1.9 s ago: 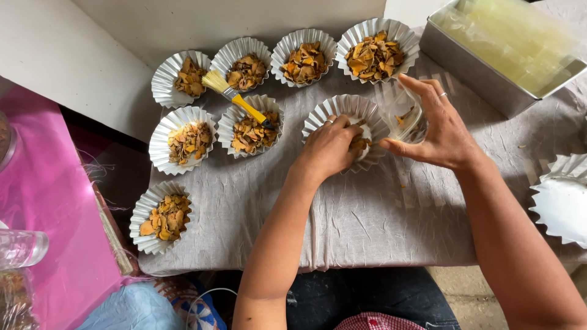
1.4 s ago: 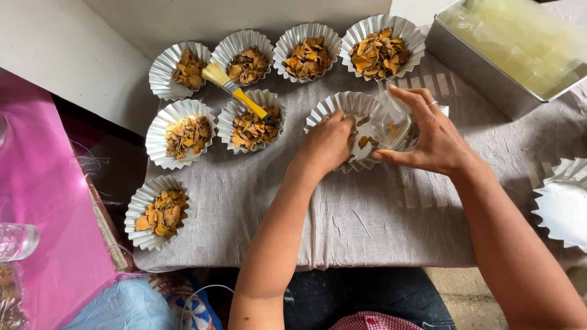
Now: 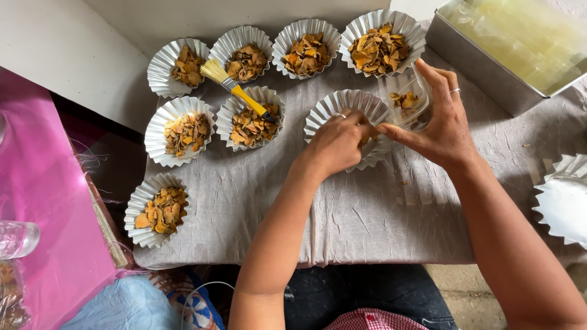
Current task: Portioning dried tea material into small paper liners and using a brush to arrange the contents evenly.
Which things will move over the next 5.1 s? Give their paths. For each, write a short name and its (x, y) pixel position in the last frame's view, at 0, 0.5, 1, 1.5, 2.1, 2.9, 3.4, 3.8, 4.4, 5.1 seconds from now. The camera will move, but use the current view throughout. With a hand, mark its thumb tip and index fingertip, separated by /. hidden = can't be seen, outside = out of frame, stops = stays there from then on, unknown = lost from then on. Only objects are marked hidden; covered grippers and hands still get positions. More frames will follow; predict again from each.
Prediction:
clear plastic zip bag: (406, 101) (394, 111) (394, 116) (385, 118) (390, 114) (392, 116) (390, 118) (388, 117) (390, 117) (395, 141)
left hand: (368, 144)/(373, 138) (337, 162)/(346, 144) (338, 144)/(348, 140) (361, 115)/(378, 106) (345, 140)/(352, 134) (343, 137)/(347, 134) (338, 129)/(344, 121) (344, 140)/(353, 139) (382, 115)/(380, 111) (369, 142)/(375, 131)
right hand: (383, 131)/(417, 63) (376, 149)/(394, 77) (374, 152)/(389, 81) (363, 155)/(378, 86) (366, 150)/(385, 80) (371, 151)/(385, 82) (364, 155)/(382, 81) (365, 155)/(382, 83) (363, 153)/(385, 81) (407, 110)/(393, 121)

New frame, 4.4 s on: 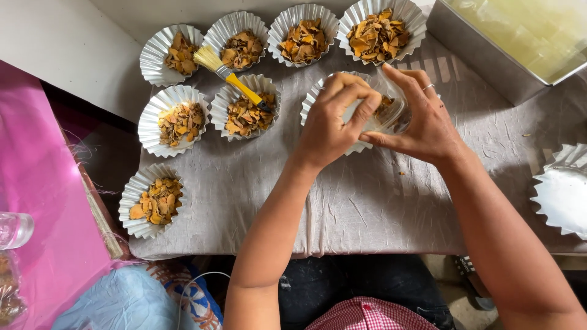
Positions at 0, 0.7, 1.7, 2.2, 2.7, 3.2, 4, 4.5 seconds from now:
clear plastic zip bag: (389, 105) (393, 130) (522, 164) (525, 162) (527, 160) (527, 160) hidden hidden
large fluted silver liner: (342, 113) (342, 113) (342, 113) (350, 109) (358, 104) (358, 103) (399, 103) (402, 105)
small fluted silver liner: (245, 106) (245, 106) (245, 106) (245, 106) (245, 106) (249, 105) (270, 126) (294, 119)
yellow-handled brush: (231, 78) (231, 78) (231, 78) (231, 78) (231, 78) (230, 71) (297, 77) (232, 66)
left hand: (381, 103)/(378, 99) (367, 131)/(373, 120) (383, 128)/(389, 87) (359, 135)/(359, 112) (369, 142)/(371, 111) (250, 90)/(238, 71) (298, 103)/(283, 72) (245, 95)/(253, 81)
right hand: (361, 142)/(383, 68) (406, 98)/(391, 110) (472, 133)/(473, 132) unknown

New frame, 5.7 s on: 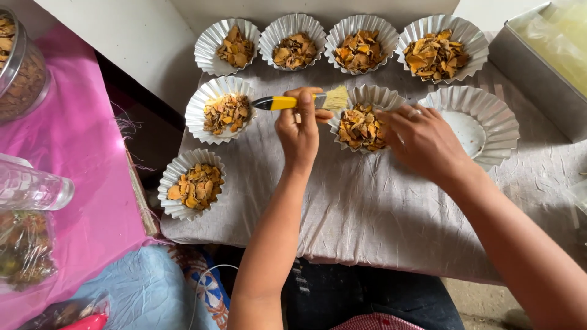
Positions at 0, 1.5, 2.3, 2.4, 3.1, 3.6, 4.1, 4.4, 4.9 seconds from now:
yellow-handled brush: (301, 101) (318, 103) (313, 103) (310, 102) (317, 99) (308, 98) (310, 100) (308, 100) (324, 103)
left hand: (306, 97)/(320, 94) (333, 106)/(327, 98) (330, 102)/(325, 96) (325, 101)/(320, 96) (332, 103)/(329, 98) (323, 99)/(318, 93) (324, 99)/(320, 93) (323, 99)/(318, 92) (337, 103)/(334, 97)
right hand: (383, 130)/(377, 119) (369, 122)/(377, 134) (389, 125)/(385, 119) (370, 125)/(363, 122) (418, 105)/(417, 97) (375, 131)/(368, 116) (370, 120)/(368, 115) (365, 130)/(364, 125) (379, 103)/(379, 101)

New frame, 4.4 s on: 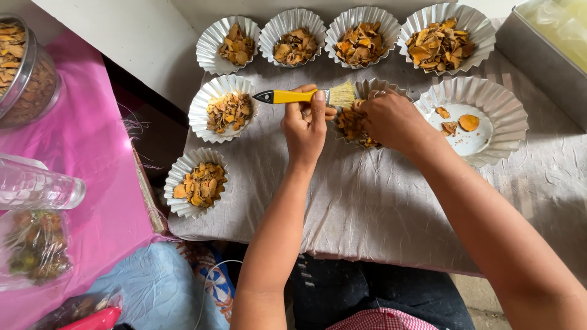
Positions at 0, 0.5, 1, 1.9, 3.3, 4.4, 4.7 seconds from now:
yellow-handled brush: (305, 96) (320, 98) (312, 97) (321, 99) (305, 100) (313, 99) (315, 98)
left hand: (320, 95)/(315, 88) (334, 98)/(331, 92) (328, 99)/(324, 91) (335, 100)/(333, 94) (321, 98)/(319, 91) (327, 97)/(324, 89) (329, 98)/(327, 90)
right hand: (366, 124)/(365, 118) (378, 97)/(379, 95) (406, 118)/(401, 101) (389, 103)/(388, 94) (375, 96)/(373, 91) (369, 139)/(370, 124) (372, 120)/(370, 114)

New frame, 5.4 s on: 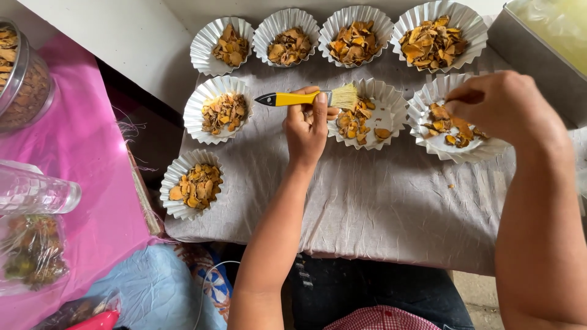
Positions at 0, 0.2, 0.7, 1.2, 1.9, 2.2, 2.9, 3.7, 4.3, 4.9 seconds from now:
right hand: (451, 109)/(449, 98) (414, 101)/(418, 83) (366, 122)/(365, 114) (412, 90)/(414, 88) (365, 128)/(372, 128) (369, 95)/(369, 89) (415, 94)/(416, 87) (368, 120)/(365, 118) (364, 116)/(364, 110) (406, 89)/(402, 84)

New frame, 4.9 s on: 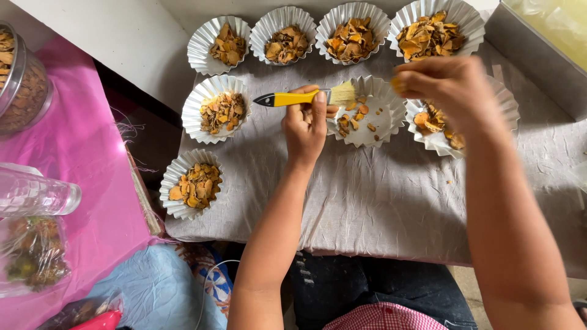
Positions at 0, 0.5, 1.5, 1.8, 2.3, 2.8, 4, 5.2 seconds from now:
right hand: (405, 83)/(400, 78) (356, 125)/(365, 101) (374, 94)/(374, 95) (377, 95)/(378, 93) (427, 106)/(427, 95) (361, 121)/(360, 117) (361, 105)/(361, 101) (358, 122)/(366, 122)

